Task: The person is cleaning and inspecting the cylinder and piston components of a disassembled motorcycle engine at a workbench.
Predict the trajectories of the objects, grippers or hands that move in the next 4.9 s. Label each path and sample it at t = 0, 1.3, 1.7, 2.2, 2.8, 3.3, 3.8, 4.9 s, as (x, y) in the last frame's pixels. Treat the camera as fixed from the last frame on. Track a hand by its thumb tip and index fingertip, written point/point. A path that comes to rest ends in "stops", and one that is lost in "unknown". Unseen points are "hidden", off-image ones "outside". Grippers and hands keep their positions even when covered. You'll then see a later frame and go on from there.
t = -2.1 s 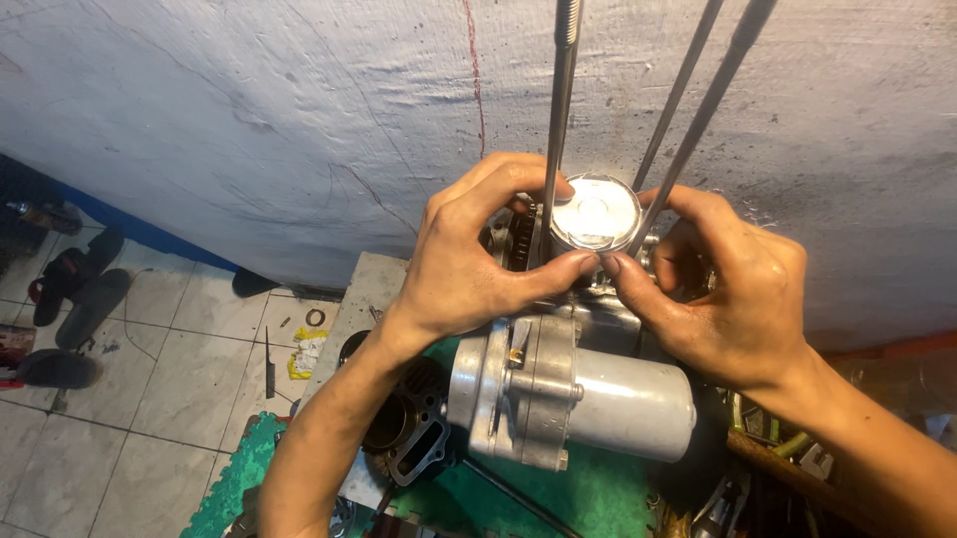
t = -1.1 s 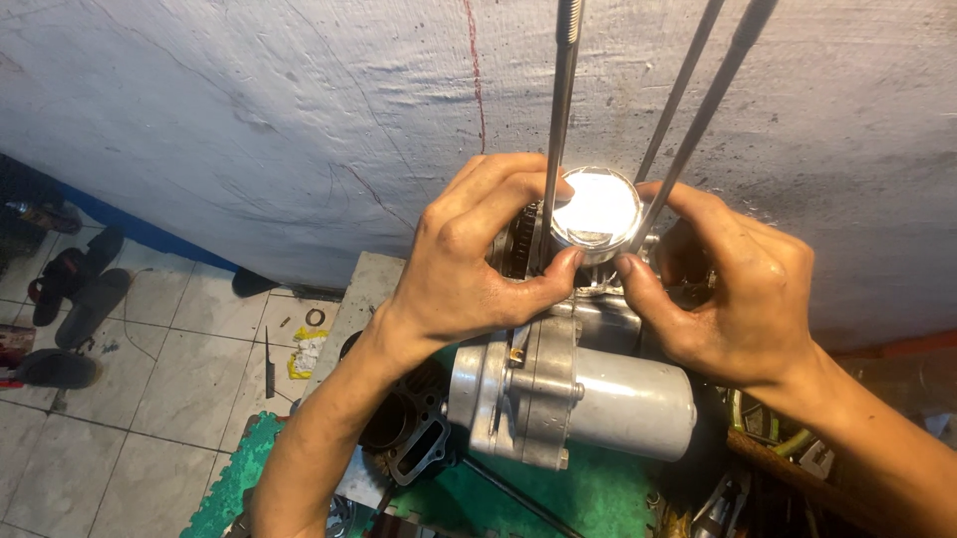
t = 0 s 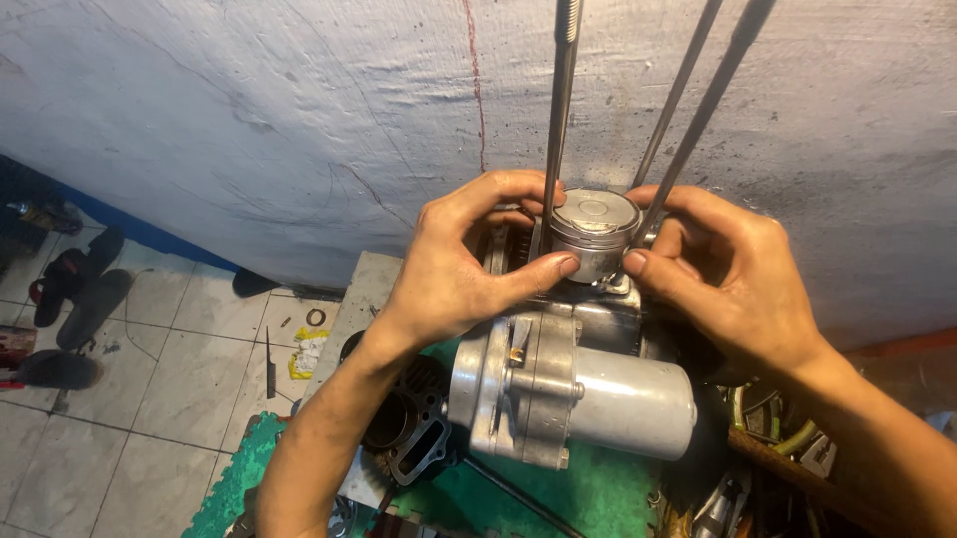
left hand: (568, 261)/(562, 198) (560, 233)/(550, 193) (550, 231)/(535, 189) (558, 248)/(547, 197) (540, 258)/(540, 192) (555, 255)/(539, 192) (556, 249)/(542, 188) (567, 252)/(549, 195)
right hand: (633, 263)/(628, 206) (624, 264)/(619, 209) (622, 260)/(616, 212) (614, 252)/(622, 210) (622, 252)/(630, 205) (618, 258)/(624, 207) (619, 256)/(627, 209) (623, 248)/(639, 202)

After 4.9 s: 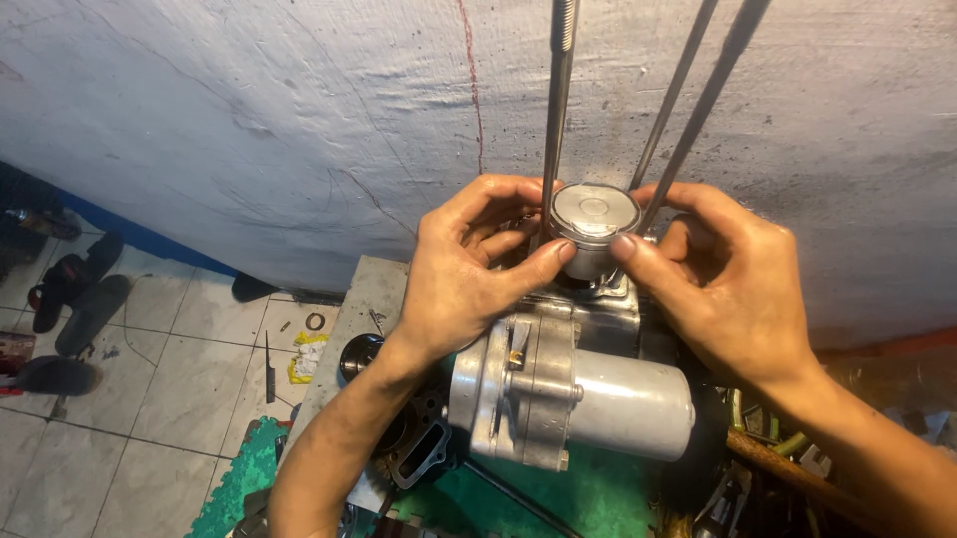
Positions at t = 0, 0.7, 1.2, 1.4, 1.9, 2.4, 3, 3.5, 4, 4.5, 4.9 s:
left hand: (566, 251)/(548, 195) (562, 259)/(544, 198) (564, 260)/(545, 199) (562, 259)/(545, 197) (567, 259)/(550, 193) (560, 240)/(549, 198) (556, 268)/(543, 200) stops
right hand: (622, 247)/(638, 200) (608, 246)/(639, 193) (616, 244)/(644, 196) (644, 246)/(649, 197) (623, 261)/(644, 199) stops

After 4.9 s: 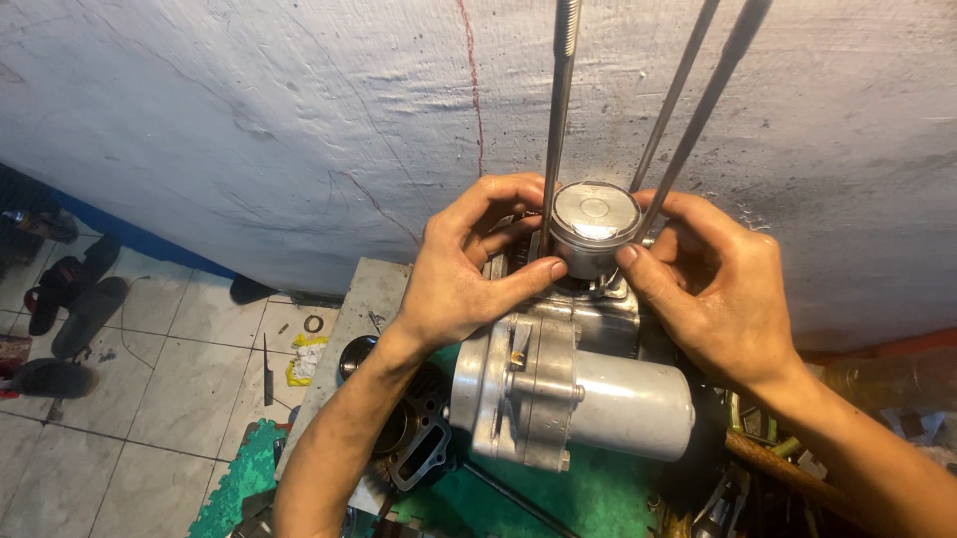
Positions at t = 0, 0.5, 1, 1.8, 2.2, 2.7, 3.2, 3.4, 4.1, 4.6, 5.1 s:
left hand: (559, 270)/(544, 201) (556, 257)/(546, 198) (556, 258)/(547, 197) (556, 250)/(547, 195) (550, 242)/(546, 190) (560, 248)/(541, 184) (564, 244)/(546, 182) (563, 242)/(546, 181) (568, 253)/(548, 197) (575, 250)/(553, 203) (597, 243)/(561, 219)
right hand: (625, 256)/(640, 202) (632, 265)/(642, 208) (634, 262)/(674, 201) (625, 263)/(674, 181) (618, 265)/(657, 185) (617, 269)/(659, 187) (616, 267)/(657, 196) (618, 265)/(666, 197) (605, 259)/(659, 187) (604, 260)/(672, 171) (601, 266)/(662, 189)

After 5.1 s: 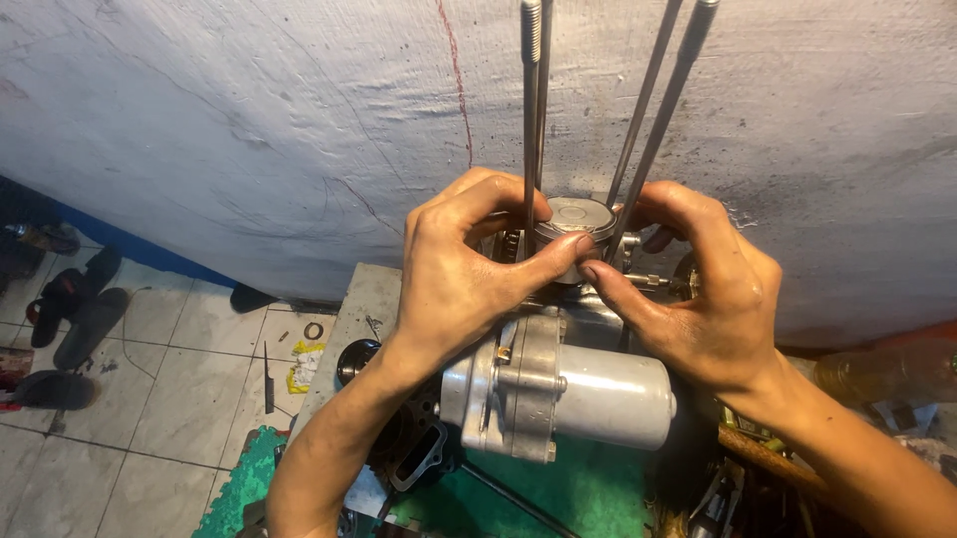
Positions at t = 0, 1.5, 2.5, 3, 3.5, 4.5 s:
left hand: (582, 241)/(548, 219) (581, 238)/(548, 215) (578, 238)/(544, 208) (578, 239)/(547, 207) (555, 242)/(543, 210) (577, 245)/(552, 200)
right hand: (589, 264)/(645, 188) (633, 251)/(650, 178) (616, 241)/(643, 172) (619, 248)/(639, 173) (653, 242)/(653, 188) (634, 248)/(645, 192)

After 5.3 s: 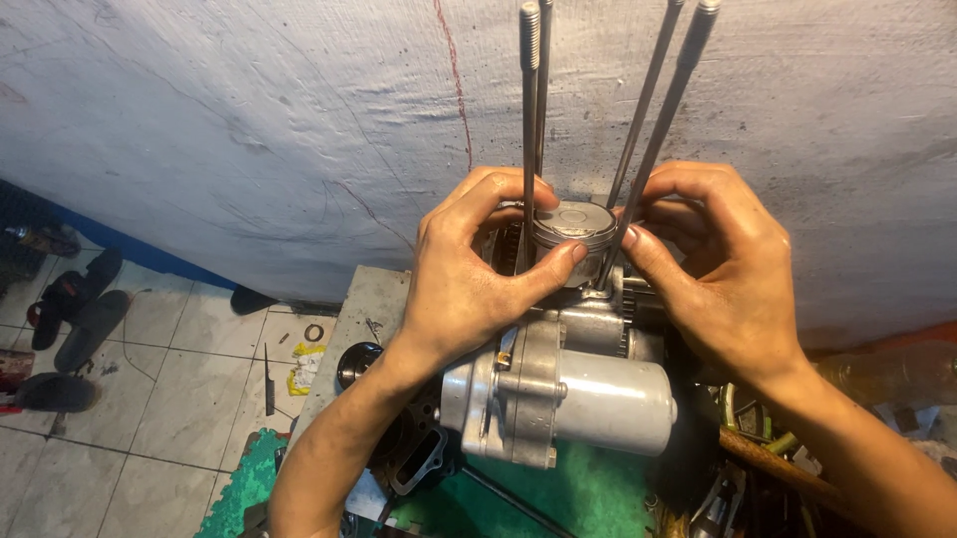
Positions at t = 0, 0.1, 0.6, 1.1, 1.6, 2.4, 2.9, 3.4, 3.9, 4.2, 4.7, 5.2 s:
left hand: (581, 248)/(554, 198) (580, 250)/(554, 201) (580, 250)/(556, 199) (550, 250)/(548, 198) (552, 249)/(549, 199) (552, 244)/(538, 198) (560, 246)/(540, 196) (567, 241)/(543, 198) (561, 234)/(541, 194) (528, 240)/(537, 191) (539, 243)/(539, 190) (519, 252)/(536, 191)
right hand: (626, 235)/(639, 189) (629, 236)/(642, 188) (640, 236)/(649, 188) (639, 239)/(651, 187) (636, 243)/(648, 191) (639, 242)/(651, 190) (635, 244)/(647, 192) (619, 252)/(641, 190) (599, 248)/(633, 176) (613, 247)/(638, 177) (604, 240)/(630, 173) (598, 244)/(633, 168)

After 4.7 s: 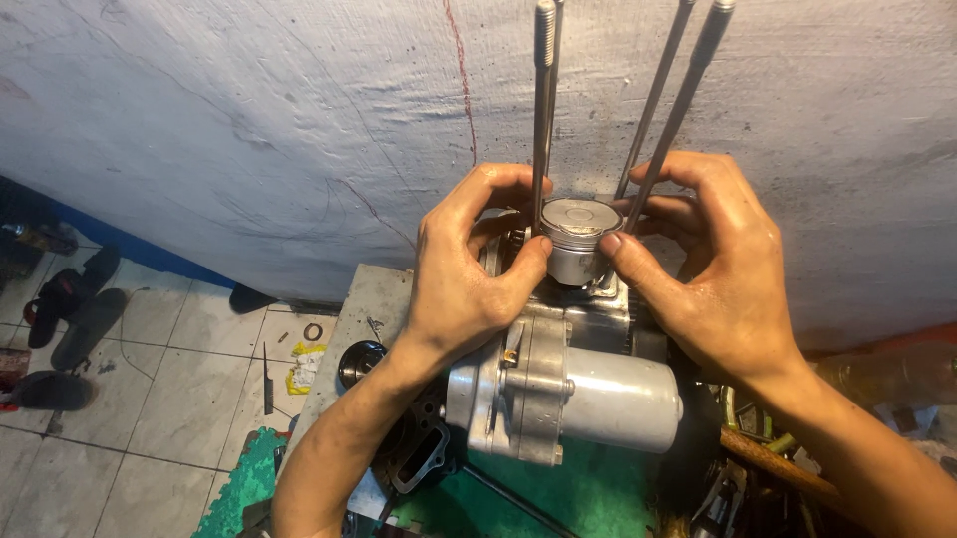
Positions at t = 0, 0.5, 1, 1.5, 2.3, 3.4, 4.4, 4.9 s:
dark finned cylinder block: (408, 441) (408, 441) (408, 441) (408, 441) (408, 441) (408, 441) (375, 493) outside
left hand: (544, 242)/(544, 188) (524, 250)/(541, 189) (544, 234)/(540, 176) (564, 258)/(538, 203) (569, 267)/(551, 214) (407, 468)/(321, 394) (363, 495)/(343, 463) outside
right hand: (609, 239)/(635, 172) (603, 243)/(639, 167) (593, 235)/(629, 167) (608, 244)/(617, 178) (607, 253)/(623, 180) unknown

